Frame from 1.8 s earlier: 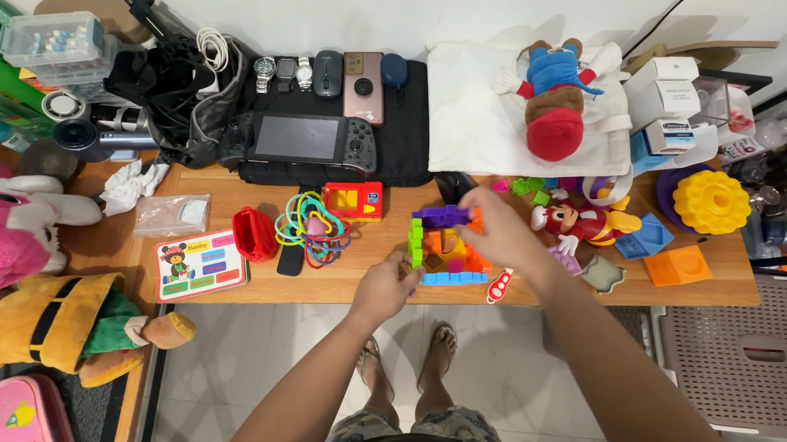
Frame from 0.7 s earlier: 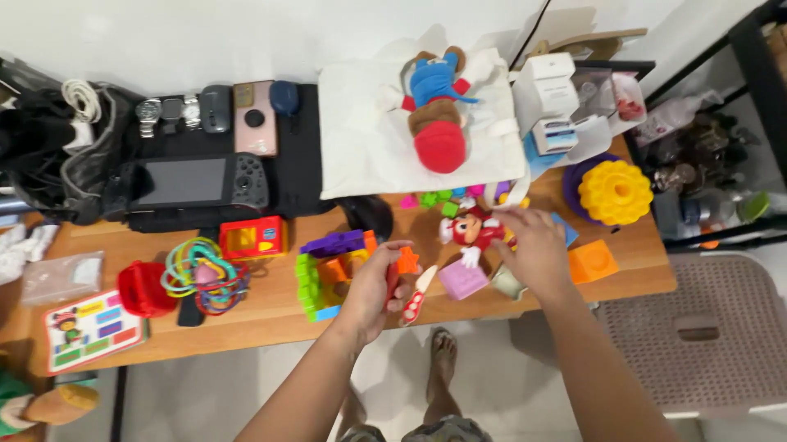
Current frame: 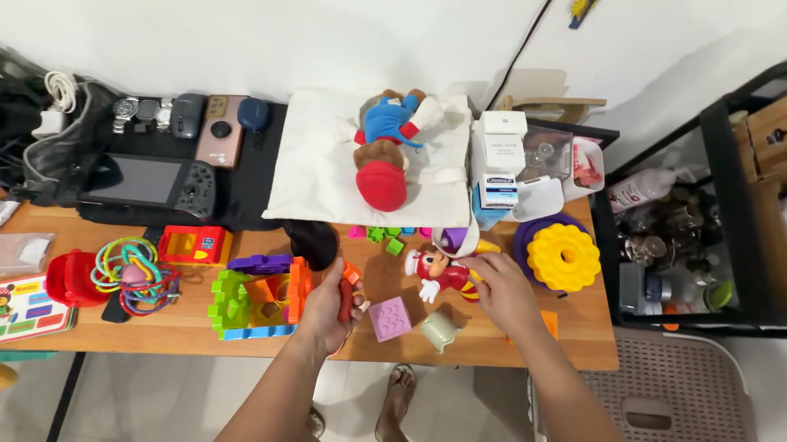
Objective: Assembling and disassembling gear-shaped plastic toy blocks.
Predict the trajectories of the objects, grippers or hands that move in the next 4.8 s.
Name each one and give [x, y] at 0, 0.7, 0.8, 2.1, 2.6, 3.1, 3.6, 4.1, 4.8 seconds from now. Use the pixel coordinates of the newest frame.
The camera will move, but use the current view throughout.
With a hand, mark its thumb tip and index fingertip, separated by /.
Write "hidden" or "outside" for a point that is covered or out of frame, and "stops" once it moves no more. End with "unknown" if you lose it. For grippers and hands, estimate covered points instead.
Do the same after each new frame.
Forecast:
multicolored interlocking block box: [261, 297] [261, 297] [261, 297] [271, 303] [276, 300] [284, 300] [293, 306] [294, 299] [371, 293]
orange star piece: [350, 273] [351, 269] [350, 272] hidden [392, 256] stops
red toy sausage: [346, 301] hidden hidden hidden hidden hidden [387, 271] stops
red and white toy knife: [332, 324] [332, 324] [332, 324] [247, 300] [245, 322] [274, 315] [281, 322] [278, 312] hidden
lilac plastic cube: [390, 319] [380, 312] [376, 303] hidden [419, 281] stops
left hand: [340, 262]/[355, 277] [337, 258]/[348, 268] [339, 263]/[349, 272] [228, 304]/[216, 281] [231, 330]/[218, 297] [233, 331]/[218, 299] [236, 333]/[225, 301] [239, 334]/[225, 302] [290, 311]/[290, 298]
right hand: [474, 280]/[463, 261] [375, 332]/[359, 289] [379, 320]/[362, 290] [259, 310]/[247, 290] [260, 306]/[245, 300] [299, 300]/[302, 301] [308, 310]/[310, 309] [301, 303]/[306, 307] [424, 322]/[424, 311]

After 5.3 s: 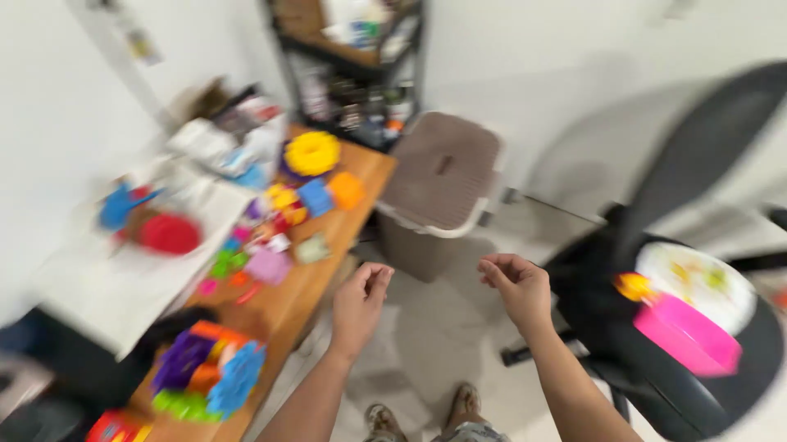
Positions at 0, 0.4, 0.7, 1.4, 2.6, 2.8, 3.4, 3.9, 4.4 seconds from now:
lilac plastic cube: [269, 265] [269, 265] [269, 265] [269, 265] [269, 265] [269, 265] [260, 246] [268, 239] hidden
purple plastic cup: [255, 210] [255, 210] [255, 210] [255, 210] [255, 210] [255, 210] [239, 187] [224, 167] [137, 355]
left hand: [390, 269]/[388, 274] [579, 311]/[569, 312] [660, 344]/[645, 347] [709, 370]/[688, 366] [258, 269]/[255, 264] [227, 274]/[227, 272] [249, 249]/[244, 247] [261, 239]/[247, 234] [133, 345]/[118, 346]
right hand: [487, 264]/[484, 261] [668, 345]/[659, 341] [753, 401]/[729, 406] outside [366, 215]/[362, 212] [297, 203]/[295, 201] [265, 192]/[266, 194] [239, 176]/[224, 157] [190, 323]/[187, 322]

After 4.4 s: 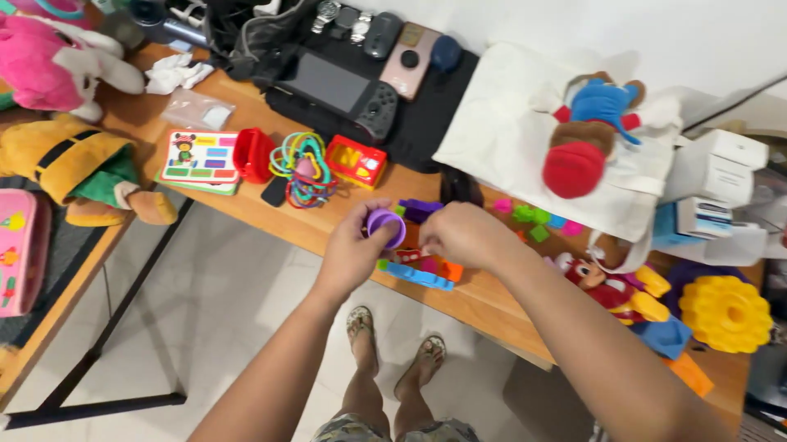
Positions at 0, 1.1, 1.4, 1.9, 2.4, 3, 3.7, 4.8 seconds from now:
multicolored interlocking block box: [421, 248] [421, 248] [421, 248] [421, 248] [416, 240] [396, 255] [395, 261] [408, 257]
red and white toy knife: [409, 255] [409, 255] [409, 255] [409, 255] [409, 255] [401, 254] [392, 252] [433, 230]
purple plastic cup: [385, 228] [392, 244] [433, 233] [474, 237] [484, 268] [394, 237] [438, 249] [438, 249]
pink gear-shaped piece: hidden [446, 218] [457, 224] hidden hidden [397, 230] [439, 248] [439, 248]
left hand: [393, 224]/[387, 203] [387, 241]/[384, 224] [429, 232]/[425, 219] [418, 307]/[418, 300] [419, 286]/[412, 286] [381, 297]/[356, 259] [372, 301]/[356, 263] [391, 268]/[345, 229]
right hand: [429, 254]/[429, 248] [435, 234]/[428, 220] [413, 266]/[412, 207] [463, 241]/[455, 185] [473, 282]/[459, 223] [390, 270]/[387, 234] [400, 252]/[386, 239] [489, 260]/[484, 258]

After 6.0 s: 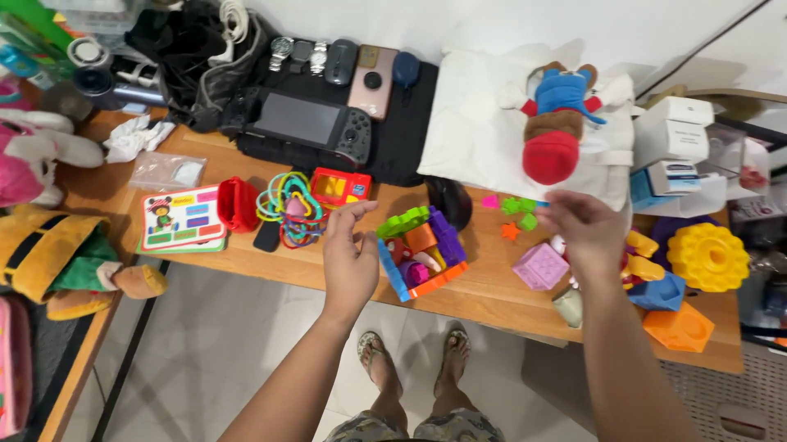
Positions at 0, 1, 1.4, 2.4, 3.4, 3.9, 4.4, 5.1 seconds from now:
orange star piece: [510, 231] [510, 231] [510, 231] [510, 231] [510, 231] [510, 231] [490, 244] [439, 230]
small blue piece: [542, 204] [499, 211] stops
green square piece: [528, 222] [528, 225] [528, 226] hidden [471, 244] stops
green hexagonal piece: [526, 206] [526, 206] [526, 206] [526, 206] [526, 206] [526, 206] [526, 206] [490, 218]
left hand: [371, 236]/[372, 206] [479, 281]/[490, 248] [484, 286]/[497, 251] [451, 239]/[455, 234] [408, 237]/[409, 227] [407, 245]/[412, 232] [424, 234]/[426, 230] [403, 238]/[406, 228]
right hand: [556, 203]/[553, 197] [518, 225]/[507, 211] [519, 230]/[522, 219] [499, 218]/[504, 201] [511, 221]/[516, 218] [427, 244]/[433, 240] [486, 258]/[492, 242] [442, 227]/[437, 208]

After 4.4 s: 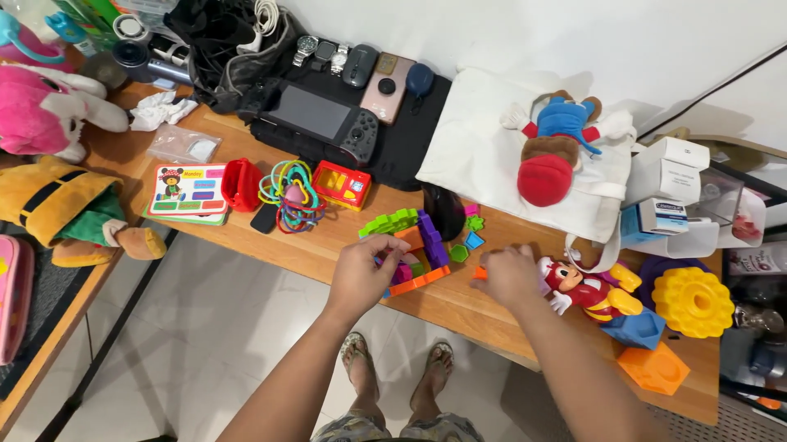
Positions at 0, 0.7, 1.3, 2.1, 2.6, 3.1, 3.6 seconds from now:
orange star piece: [481, 274] [419, 249] [394, 238] hidden hidden hidden hidden
small blue piece: [473, 241] [473, 241] [473, 241] [473, 241] [465, 221] [417, 255] [416, 270]
green hexagonal piece: [459, 253] [460, 251] [461, 249] [424, 238] [394, 229] [401, 234] [408, 238]
left hand: [400, 251]/[404, 248] [380, 251]/[386, 242] [389, 251]/[394, 246] [403, 242]/[395, 231] [396, 243]/[382, 220] [402, 264]/[401, 241] [390, 244]/[382, 212]
right hand: [475, 288]/[485, 272] [427, 247]/[424, 228] [467, 262]/[465, 255] [490, 231]/[489, 220] [468, 238]/[471, 231] [431, 258]/[422, 243] [483, 253]/[472, 223]

